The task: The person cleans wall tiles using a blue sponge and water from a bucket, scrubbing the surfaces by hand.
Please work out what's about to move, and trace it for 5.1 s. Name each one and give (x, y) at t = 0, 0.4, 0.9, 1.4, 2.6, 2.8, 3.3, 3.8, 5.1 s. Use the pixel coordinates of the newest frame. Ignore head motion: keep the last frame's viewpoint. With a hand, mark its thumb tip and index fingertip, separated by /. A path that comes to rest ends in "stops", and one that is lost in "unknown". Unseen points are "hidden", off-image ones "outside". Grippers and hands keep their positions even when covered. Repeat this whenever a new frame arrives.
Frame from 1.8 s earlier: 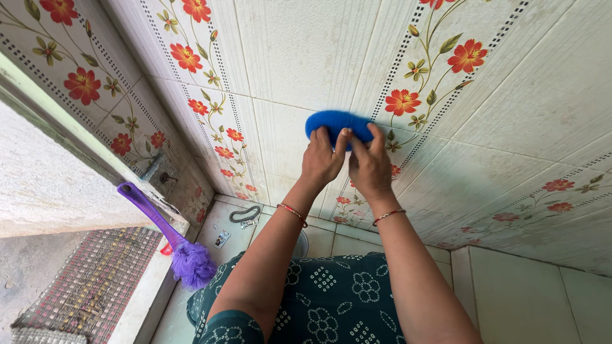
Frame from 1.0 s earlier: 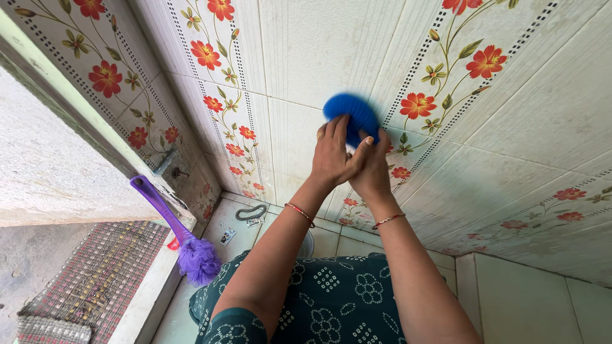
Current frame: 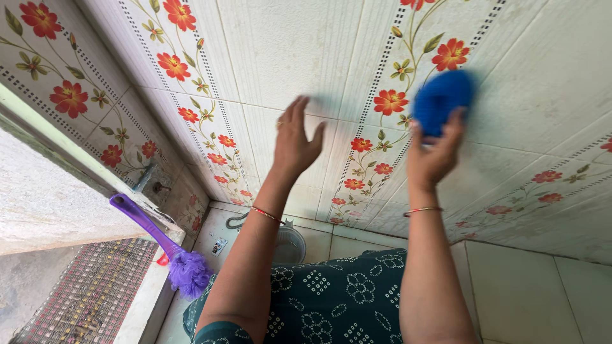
blue scrubbing sponge: (444, 101) (344, 122) (408, 106) (424, 100) (473, 119) (380, 113) (526, 156) (409, 112) (474, 49)
left hand: (323, 125)/(307, 97) (305, 135)/(303, 110) (308, 141)/(305, 121) (306, 141)/(304, 122) (306, 135)/(306, 117) (310, 127)/(306, 98) (316, 134)/(319, 98) (321, 136)/(320, 97) (319, 141)/(319, 116)
right hand: (411, 122)/(459, 107) (353, 143)/(358, 115) (392, 124)/(416, 114) (405, 115)/(438, 108) (446, 127)/(497, 124) (382, 121)/(390, 116) (512, 159)/(558, 164) (408, 131)/(412, 106) (454, 95)/(483, 57)

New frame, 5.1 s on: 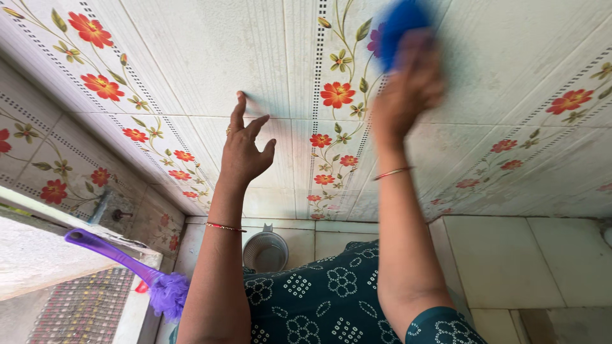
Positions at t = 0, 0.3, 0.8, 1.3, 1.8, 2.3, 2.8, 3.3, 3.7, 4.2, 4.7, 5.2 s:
blue scrubbing sponge: (404, 31) (488, 111) (305, 115) (401, 62) (375, 68) (374, 69) (361, 81) (446, 65) (311, 11) outside (320, 9) outside
left hand: (273, 143)/(268, 118) (272, 145)/(268, 121) (274, 143)/(269, 119) (273, 144)/(269, 123) (274, 144)/(270, 122) (274, 145)/(269, 124) (280, 143)/(270, 111) (292, 186)/(273, 155) (304, 190)/(291, 161) (300, 197)/(289, 167) (298, 203)/(287, 172) (295, 204)/(285, 173)
right hand: (395, 78)/(412, 38) (475, 115)/(512, 119) (320, 129)/(291, 114) (390, 96)/(404, 58) (375, 108)/(379, 62) (373, 110)/(378, 63) (362, 116)/(364, 75) (420, 89)/(464, 59) (325, 51)/(315, 18) (444, 13)/outside (333, 59)/(327, 11) (346, 48)/outside

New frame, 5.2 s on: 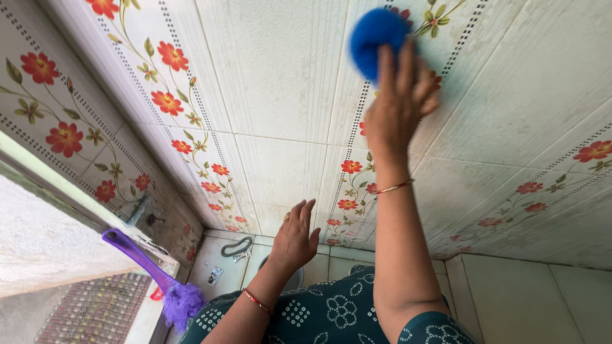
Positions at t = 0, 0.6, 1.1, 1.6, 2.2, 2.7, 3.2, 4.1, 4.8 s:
blue scrubbing sponge: (380, 43) (411, 42) (313, 84) (473, 56) (406, 59) (357, 83) (380, 28) hidden (407, 19)
left hand: (317, 231)/(311, 200) (317, 233)/(312, 201) (320, 233)/(316, 202) (320, 235)/(316, 203) (319, 232)/(315, 201) (305, 227)/(298, 197) (312, 231)/(307, 202) (316, 231)/(311, 202) (319, 229)/(315, 199)
right hand: (387, 92)/(389, 49) (405, 94)/(414, 47) (341, 119)/(322, 91) (447, 95)/(482, 59) (402, 105)/(412, 67) (364, 112)/(361, 86) (398, 68)/(389, 31) unknown

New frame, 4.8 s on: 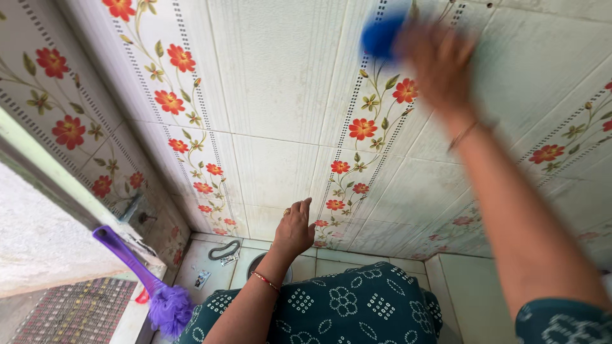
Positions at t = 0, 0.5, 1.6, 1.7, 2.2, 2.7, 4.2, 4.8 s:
blue scrubbing sponge: (388, 37) outside (480, 32) (438, 71) (314, 219) (261, 283) (270, 240) outside
left hand: (312, 227)/(308, 199) (320, 228)/(318, 200) (323, 228)/(319, 200) (317, 223)/(311, 195) (246, 198)/(220, 181) (229, 189)/(202, 171) (228, 181)/(195, 168) (234, 182)/(210, 176)
right hand: (417, 66)/(415, 46) (435, 33)/(428, 13) (490, 39)/(498, 15) (446, 93)/(448, 74) (315, 229)/(307, 222) (266, 285)/(260, 275) (279, 233)/(262, 227) outside

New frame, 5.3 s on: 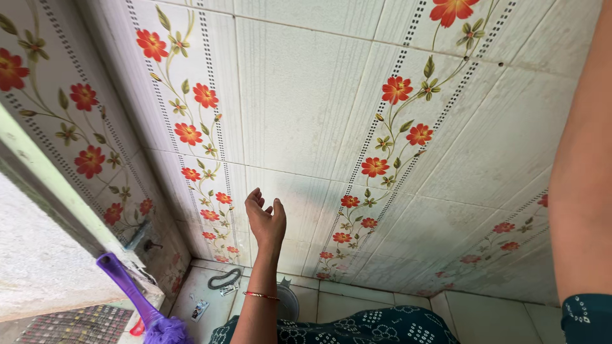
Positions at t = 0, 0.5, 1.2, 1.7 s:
blue scrubbing sponge: (452, 32) (443, 44) (471, 92) hidden
left hand: (277, 200)/(257, 191) (278, 208)/(260, 198) (278, 212)/(259, 202) (288, 210)/(269, 199)

